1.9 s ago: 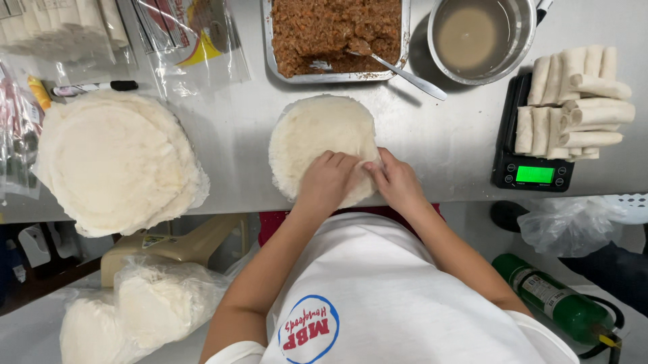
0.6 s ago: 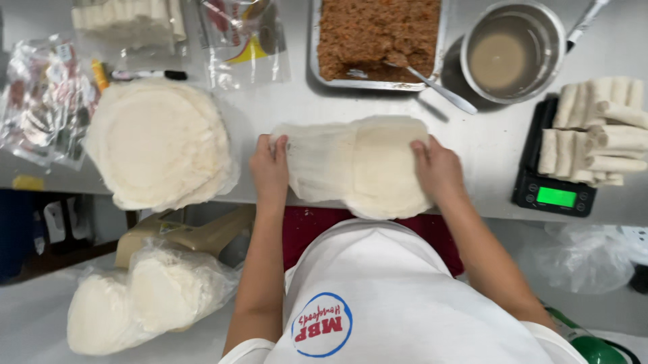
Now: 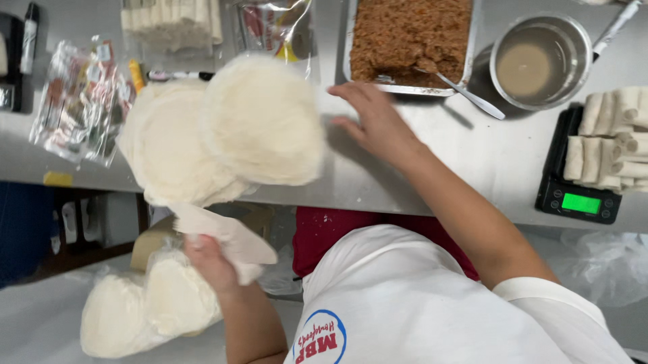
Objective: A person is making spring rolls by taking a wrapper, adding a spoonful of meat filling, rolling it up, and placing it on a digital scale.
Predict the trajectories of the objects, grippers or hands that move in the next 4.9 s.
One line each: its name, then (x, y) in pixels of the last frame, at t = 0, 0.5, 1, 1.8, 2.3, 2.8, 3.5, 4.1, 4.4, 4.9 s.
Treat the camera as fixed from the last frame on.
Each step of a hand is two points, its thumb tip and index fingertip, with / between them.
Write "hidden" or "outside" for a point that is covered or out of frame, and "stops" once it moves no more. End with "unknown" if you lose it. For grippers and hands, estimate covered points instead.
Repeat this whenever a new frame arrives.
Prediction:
metal fork: (459, 89) (456, 75) (446, 87) (409, 161) (452, 87) (462, 93) stops
small stack of round wrappers: (264, 119) (247, 128) stops
spring roll wrapper: (228, 241) (386, 149) (389, 146) (376, 139) (381, 151) (368, 151) (384, 145) (378, 141) (376, 142) (387, 175)
left hand: (214, 228)/(202, 215) (361, 133)/(347, 119) (359, 130)/(351, 121) (370, 185)/(365, 184) (366, 154)/(362, 150) (352, 177)/(351, 171) (373, 170)/(386, 165) (376, 177)/(381, 163) (368, 172)/(378, 164) (383, 208)/(387, 197)
right hand: (341, 112)/(342, 93) (482, 98)/(469, 85) (478, 103)/(459, 96) (435, 172)/(421, 163) (428, 108)/(422, 100) (379, 176)/(373, 171) (404, 174)/(402, 160) (473, 142)/(464, 104) (543, 116)/(528, 93) (389, 189)/(377, 152)

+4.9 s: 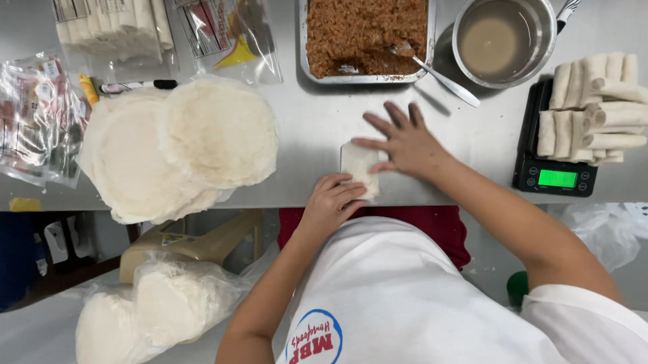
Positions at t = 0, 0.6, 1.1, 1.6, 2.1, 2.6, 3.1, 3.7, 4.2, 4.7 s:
small stack of round wrappers: (218, 132) (218, 132) (218, 132) (218, 132) (218, 132) (212, 126) (315, 131) (345, 149) (345, 146) (338, 145)
spring roll wrapper: (359, 170) (357, 164) (356, 156) (356, 146) (422, 197) (624, 138) stops
left hand: (363, 202)/(366, 191) (355, 185)/(352, 181) (353, 165)/(349, 159) (345, 153)/(353, 143) (314, 164)/(308, 149) (273, 137)/(261, 131) (234, 147)/(238, 148) (380, 197)/(368, 182) (355, 169)/(355, 167) (306, 176)/(313, 155)
right hand: (366, 183)/(351, 146) (365, 186)/(365, 176) (362, 169)/(359, 157) (375, 150)/(362, 141) (432, 198)/(427, 189) (637, 148)/outside (417, 162)/(388, 157) (381, 188)/(382, 168) (388, 184)/(393, 154) (361, 175)/(360, 168)

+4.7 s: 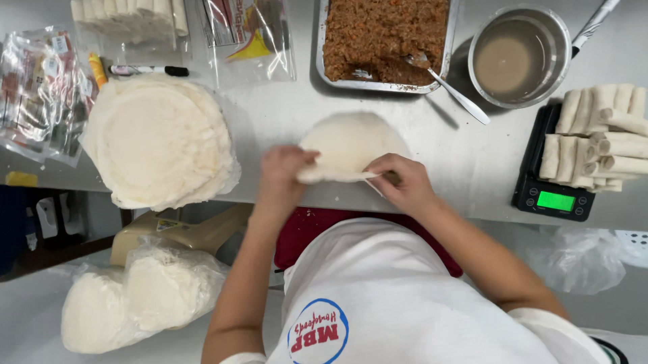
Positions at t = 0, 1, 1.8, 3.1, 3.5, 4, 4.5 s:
small stack of round wrappers: (351, 148) (330, 154) (353, 184) (165, 141) stops
torn spring roll wrapper: hidden hidden hidden (335, 142) (338, 144) (346, 141) (353, 155)
left hand: (316, 174)/(325, 155) (334, 157)/(330, 157) (340, 164)/(343, 154) (382, 177)/(380, 168) (373, 169)/(371, 167) (368, 169)/(364, 153) (371, 170)/(378, 166)
right hand: (371, 178)/(371, 171) (377, 189)/(377, 186) (397, 170)/(383, 151) (385, 177)/(386, 157) (382, 181)/(383, 158) (390, 165)/(385, 162) (386, 179)/(394, 152)

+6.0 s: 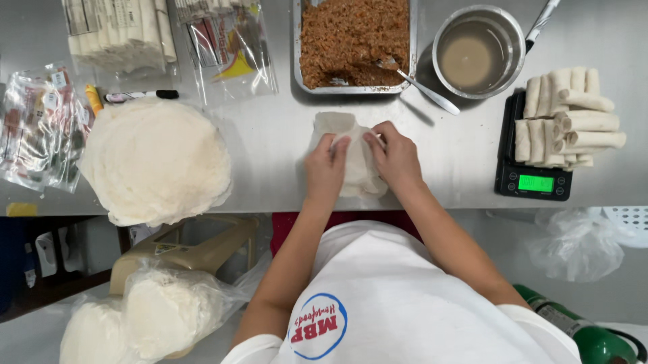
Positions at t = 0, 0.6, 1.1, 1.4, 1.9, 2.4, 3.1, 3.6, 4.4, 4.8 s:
metal fork: (418, 86) (418, 86) (418, 86) (417, 78) (381, 77) (378, 103) (405, 112) (407, 75) stops
torn spring roll wrapper: (349, 157) (377, 200) (334, 145) (351, 155) (334, 146) (333, 153) (335, 153) (335, 137) (334, 139) (341, 136)
spring roll wrapper: hidden (230, 218) (207, 160) stops
left hand: (346, 142)/(341, 143) (148, 188)/(154, 194) (305, 166)/(307, 157) (347, 168)/(347, 162) (331, 195)/(327, 187) (336, 198)/(330, 195) (331, 191)/(327, 187) (327, 166)/(323, 156) (304, 162)/(309, 159) (331, 160)/(339, 156)
right hand: (370, 135)/(374, 135) (403, 155)/(407, 149) (355, 188)/(356, 177) (429, 108)/(435, 93) (403, 83)/(386, 77) (408, 111)/(398, 113) (417, 118)/(400, 111) (335, 168)/(327, 159) (317, 163)/(308, 138) (367, 169)/(362, 142)

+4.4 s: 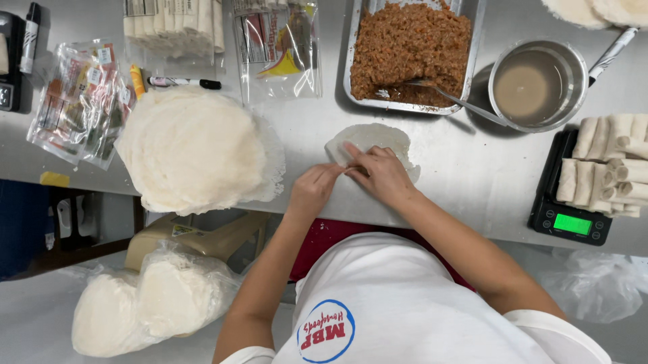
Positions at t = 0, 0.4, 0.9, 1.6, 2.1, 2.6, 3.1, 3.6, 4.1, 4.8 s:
torn spring roll wrapper: (372, 152) (380, 150) (364, 145) (362, 144) (390, 187) (386, 188) (384, 186) (382, 190) (382, 189) (384, 173)
left hand: (339, 171)/(343, 168) (366, 173)/(376, 170) (352, 163)/(364, 130) (362, 165)/(369, 158) (384, 213)/(395, 206) (383, 208)/(392, 202) (377, 199)/(389, 191) (379, 201)/(374, 194) (377, 191)/(378, 182) (376, 179)/(379, 170)
right hand: (350, 172)/(345, 147) (400, 186)/(400, 159) (370, 170)/(367, 159) (547, 140)/(530, 118) (401, 219)/(387, 176) (385, 218)/(387, 196) (390, 206)/(389, 201) (385, 200)/(383, 193) (389, 194)/(386, 184) (393, 183)/(386, 166)

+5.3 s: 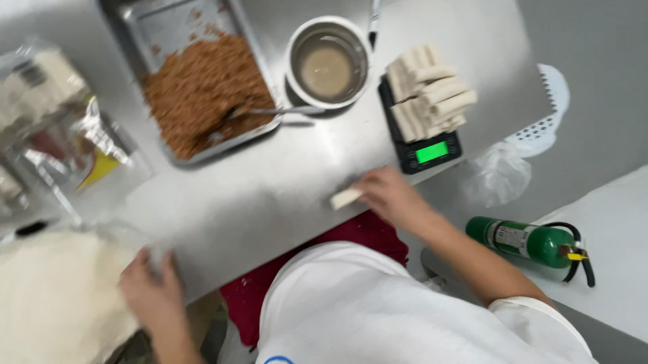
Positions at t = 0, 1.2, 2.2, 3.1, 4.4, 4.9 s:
metal fork: (275, 111) (263, 109) (265, 190) (233, 167) (305, 126) (305, 126)
spring roll wrapper: (101, 271) (271, 203) (230, 217) (238, 230) (232, 214) (244, 199)
left hand: (174, 255)/(156, 248) (257, 227)/(244, 218) (249, 257)/(239, 244) (268, 266)/(266, 267) (222, 250)/(219, 240) (253, 226)/(262, 213)
right hand: (362, 198)/(354, 186) (294, 122)/(283, 114) (290, 188)/(270, 187) (274, 179)/(245, 170) (237, 244)/(230, 241) (293, 210)/(280, 197)

